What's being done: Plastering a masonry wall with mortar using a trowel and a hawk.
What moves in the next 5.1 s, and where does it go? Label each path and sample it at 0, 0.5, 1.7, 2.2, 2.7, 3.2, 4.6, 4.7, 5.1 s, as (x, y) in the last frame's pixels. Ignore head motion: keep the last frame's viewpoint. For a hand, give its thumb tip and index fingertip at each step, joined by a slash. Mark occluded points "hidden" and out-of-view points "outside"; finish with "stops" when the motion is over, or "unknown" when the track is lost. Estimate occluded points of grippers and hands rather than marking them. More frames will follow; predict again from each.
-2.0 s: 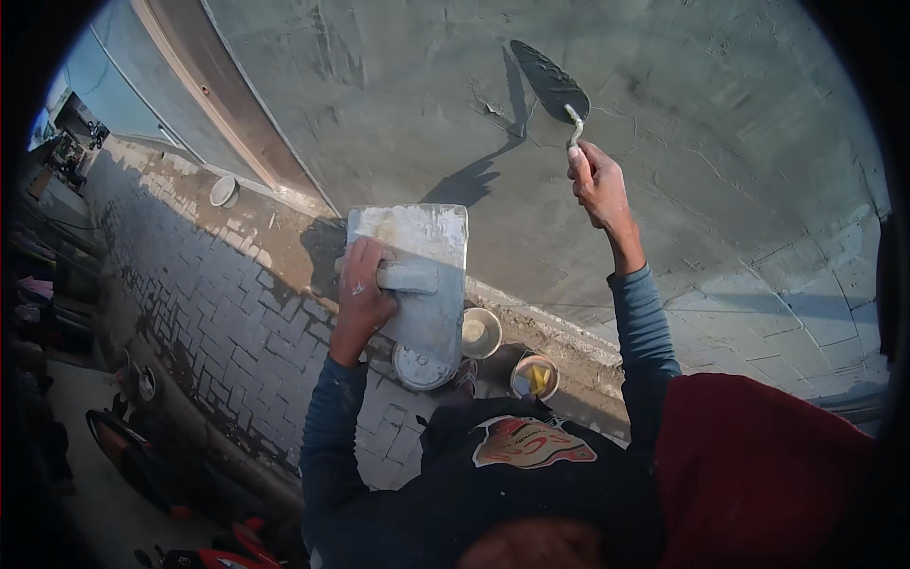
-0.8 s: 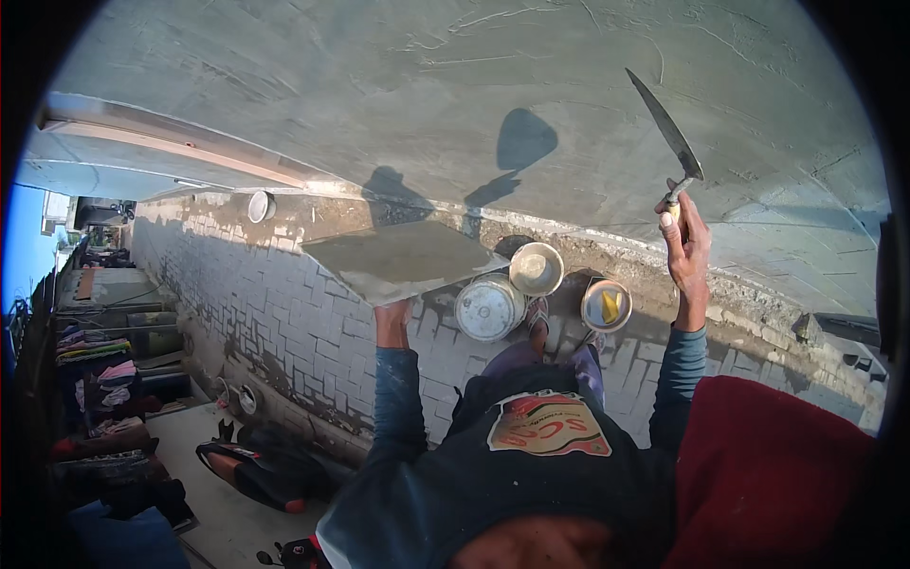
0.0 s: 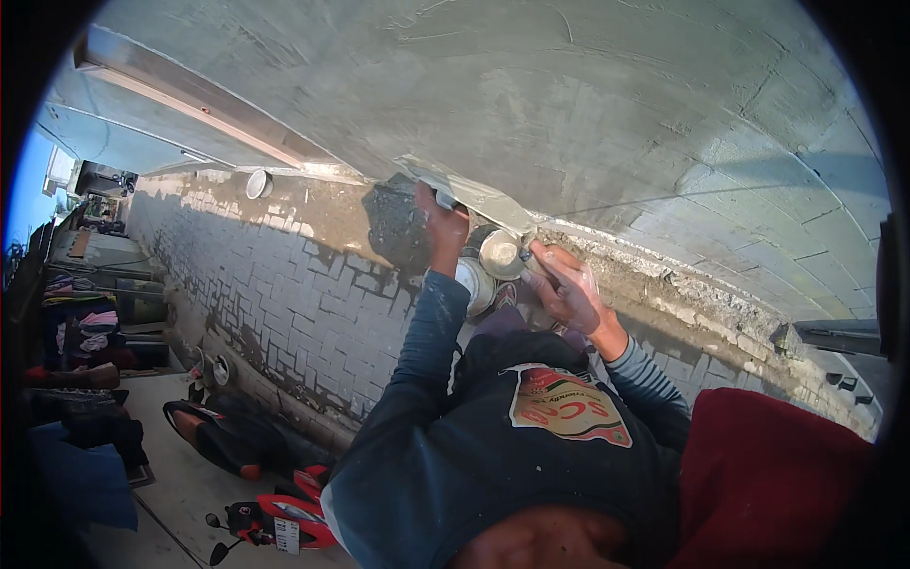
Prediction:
pointed steel trowel with wooden handle: (509, 216) (501, 165) (468, 158) (433, 61) (394, 56) (410, 36) (400, 76) (420, 61) (716, 90)
rectangular plastering hawk: (452, 189) (437, 197) (371, 208) (392, 210) (386, 255) (370, 284) (366, 239) (365, 242) (368, 228)
left hand: (463, 196)/(439, 177) (435, 209)/(412, 189) (375, 212)/(359, 194) (390, 223)/(381, 202) (379, 268)/(370, 252) (366, 291)/(353, 279) (371, 249)/(359, 236) (371, 247)/(359, 232) (379, 236)/(367, 220)
right hand: (530, 274)/(532, 239) (537, 234)/(539, 209) (518, 168)/(500, 147) (459, 92)/(464, 78) (417, 74)/(429, 83) (437, 70)/(448, 61) (422, 108)/(428, 97) (442, 99)/(448, 87) (693, 132)/(686, 118)

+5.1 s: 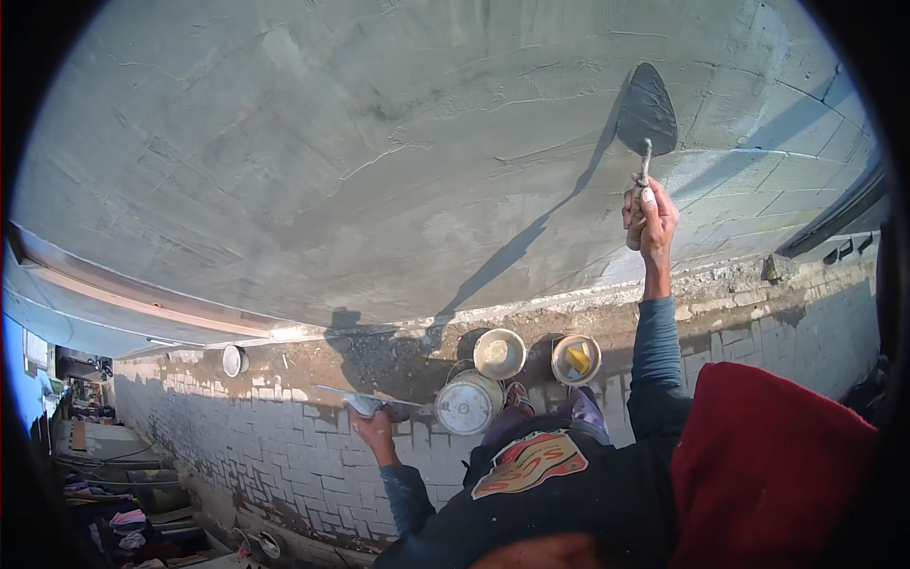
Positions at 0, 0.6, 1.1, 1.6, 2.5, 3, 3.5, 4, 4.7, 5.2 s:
pointed steel trowel with wooden handle: (647, 131) (382, 256) (433, 203) (694, 163) (372, 249) (633, 160) (463, 249) (403, 256) (669, 177) (642, 148)
rectangular plastering hawk: (368, 400) (389, 416) (375, 455) (415, 365) (390, 478) (411, 398) (423, 411) (392, 468) (450, 353) (449, 397)
left hand: (382, 404)/(364, 391) (388, 420)/(375, 413) (372, 455)/(357, 451) (419, 367)/(391, 356) (393, 479)/(369, 479) (420, 404)/(397, 393) (428, 419)/(406, 410) (396, 471)/(377, 469) (453, 363)/(435, 354) (455, 402)/(439, 393)
right hand: (642, 188)/(628, 174) (414, 289)/(414, 271) (459, 248)/(459, 232) (686, 214)/(688, 196) (396, 279)/(400, 262) (650, 208)/(640, 192) (493, 284)/(493, 264) (425, 282)/(428, 266) (688, 228)/(691, 210) (676, 186)/(671, 171)

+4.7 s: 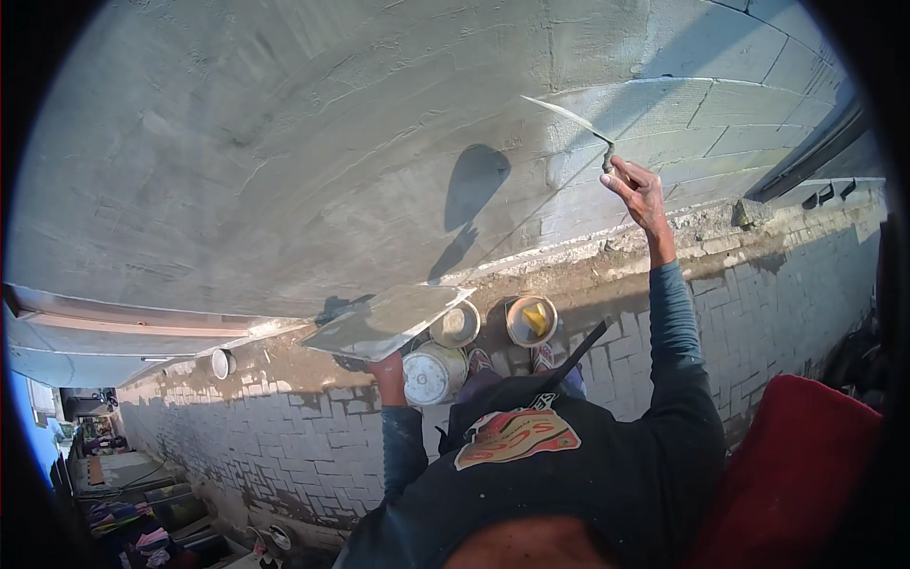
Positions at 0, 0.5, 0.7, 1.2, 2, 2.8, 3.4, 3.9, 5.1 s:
pointed steel trowel with wooden handle: (583, 125) (546, 100) (534, 127) (529, 88) (375, 335) (308, 381) (174, 282) (178, 248) (106, 182)
rectangular plastering hawk: (390, 321) (388, 362) (389, 376) (391, 363) (366, 341) (284, 391) (277, 363) (274, 315) (116, 235)
left hand: (393, 331)/(377, 324) (393, 367)/(380, 360) (396, 382)/(372, 376) (402, 371)/(378, 363) (386, 331)/(375, 330) (289, 397)/(282, 390) (270, 376)/(265, 361) (264, 319)/(269, 305) (117, 241)/(112, 235)
right hand: (608, 176)/(615, 158) (585, 133)/(585, 119) (580, 149)/(577, 139) (584, 115)/(585, 96) (421, 316)/(418, 336) (342, 382)/(320, 372) (199, 288)/(198, 271) (191, 254)/(198, 243) (128, 229)/(148, 199)

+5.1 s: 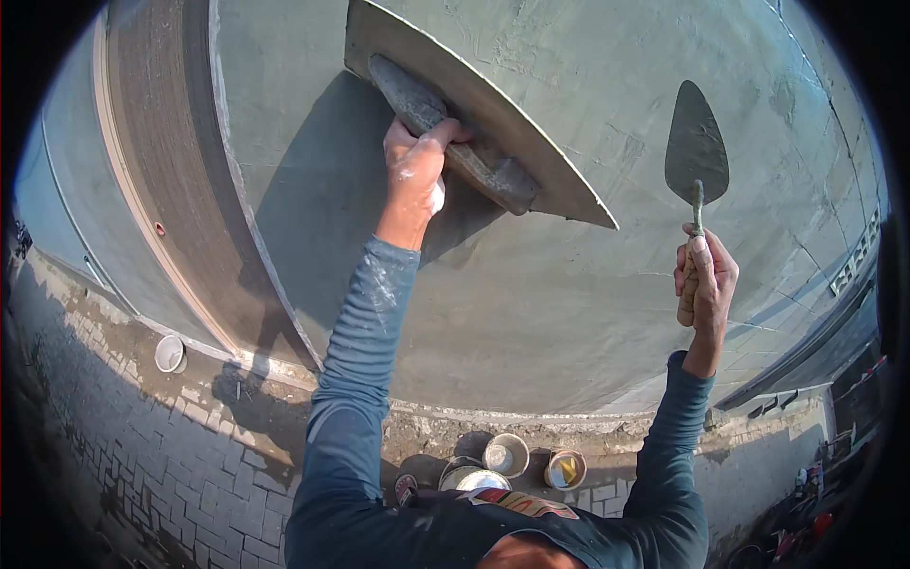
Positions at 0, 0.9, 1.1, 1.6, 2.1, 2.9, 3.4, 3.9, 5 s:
pointed steel trowel with wooden handle: (697, 171) (548, 177) (472, 82) (422, 91) (455, 34) (336, 215) (523, 71) (525, 395) (615, 561)
rectangular plastering hawk: (469, 121) (463, 293) (408, 303) (341, 370) (349, 403) (329, 432) (348, 440) (370, 447) (455, 549)
left hand: (462, 125)/(448, 107) (413, 270)/(416, 254) (386, 285)/(391, 269) (327, 361)/(331, 347) (339, 401)/(344, 392) (326, 430)/(325, 426) (331, 414)/(336, 406) (366, 442)/(372, 435) (440, 549)/(441, 540)
right hand: (701, 231)/(685, 224) (589, 225)/(591, 199) (502, 149)/(507, 135) (446, 129)/(456, 157) (466, 79)/(469, 105) (358, 236)/(373, 235) (528, 119)/(521, 143) (541, 418)/(539, 420) outside

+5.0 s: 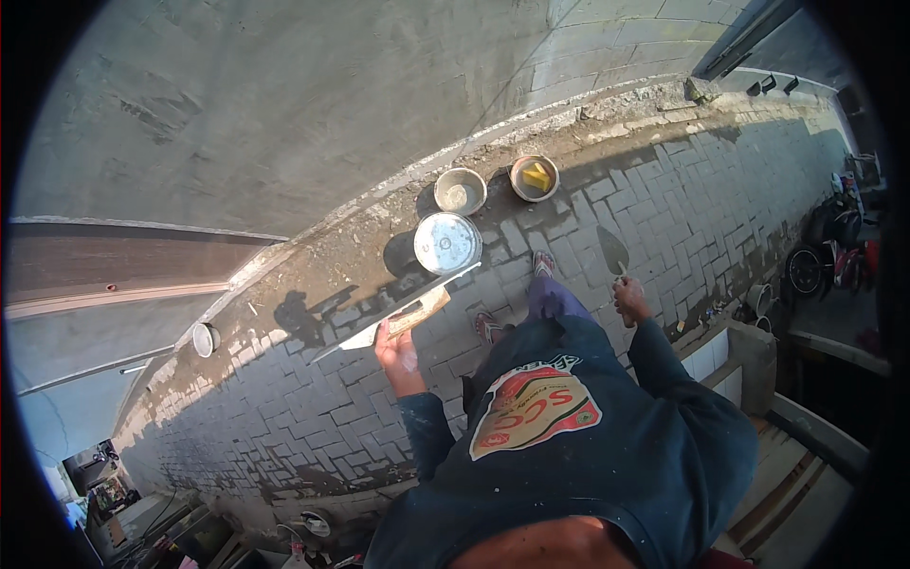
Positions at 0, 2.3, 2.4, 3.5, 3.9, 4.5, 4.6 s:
pointed steel trowel with wooden handle: (617, 262) (503, 172) (500, 173) (525, 180) (517, 198) (525, 181) (533, 169)
rectangular plastering hawk: (398, 312) (531, 184) stops
small mortar bucket with wire handle: (459, 192) (459, 192) (459, 192) (461, 203) (484, 239) (489, 215) (492, 203)
left hand: (380, 319)/(384, 309) (392, 293)/(380, 284) (385, 291)/(371, 284) (440, 212)/(441, 212) (454, 241)/(454, 242) (453, 204)/(451, 199) (456, 187)/(457, 183)
right hand: (613, 279)/(612, 283) (524, 187)/(521, 185) (522, 188)/(518, 185) (547, 200)/(547, 194) (542, 206)/(539, 198) (550, 191)/(548, 183) (557, 182)/(557, 176)

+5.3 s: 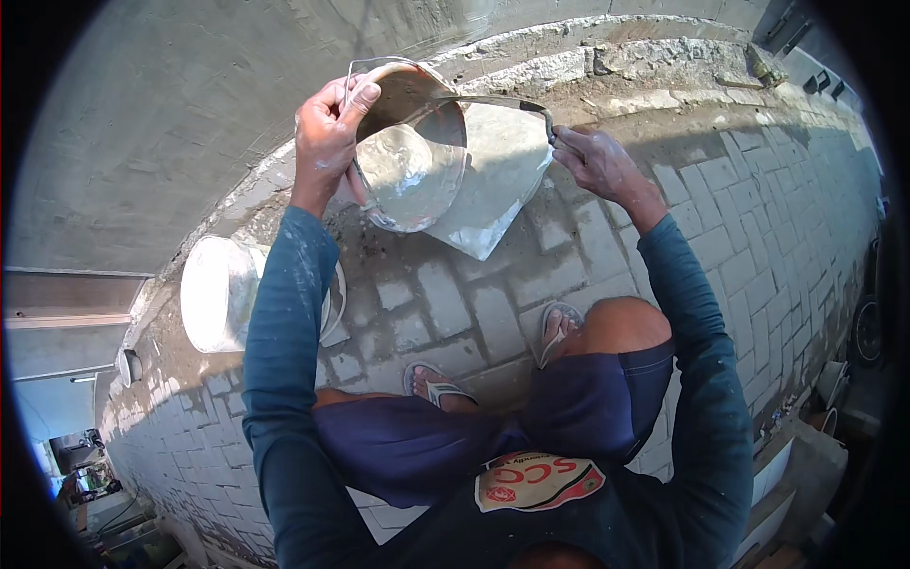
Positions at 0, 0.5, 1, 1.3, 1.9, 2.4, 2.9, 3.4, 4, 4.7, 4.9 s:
pointed steel trowel with wooden handle: (505, 102) (516, 119) (521, 108) (521, 114) (553, 178) (521, 139) (542, 116) (461, 119) (429, 191) (486, 174) (496, 182)
small mortar bucket with wire handle: (402, 147) (442, 146) (445, 121) (443, 113) (384, 115) (362, 133) (376, 142) (416, 141) (399, 153) (329, 161) (343, 154)
left hand: (371, 79)/(374, 85) (447, 104)/(409, 115) (469, 88)/(427, 94) (418, 69)/(402, 68) (318, 73)/(317, 76) (299, 88)/(304, 95) (330, 88)/(328, 86) (401, 92)/(386, 92) (348, 102)/(343, 97) (274, 118)/(272, 133) (294, 107)/(291, 112)
right hand: (560, 148)/(559, 135) (552, 171)/(552, 155) (552, 159)/(553, 142) (553, 166)/(555, 153) (571, 187)/(568, 203) (530, 160)/(535, 175) (561, 155)/(560, 165) (481, 145)/(495, 144) (487, 186)/(479, 208) (530, 230)/(527, 206) (541, 227)/(537, 201)

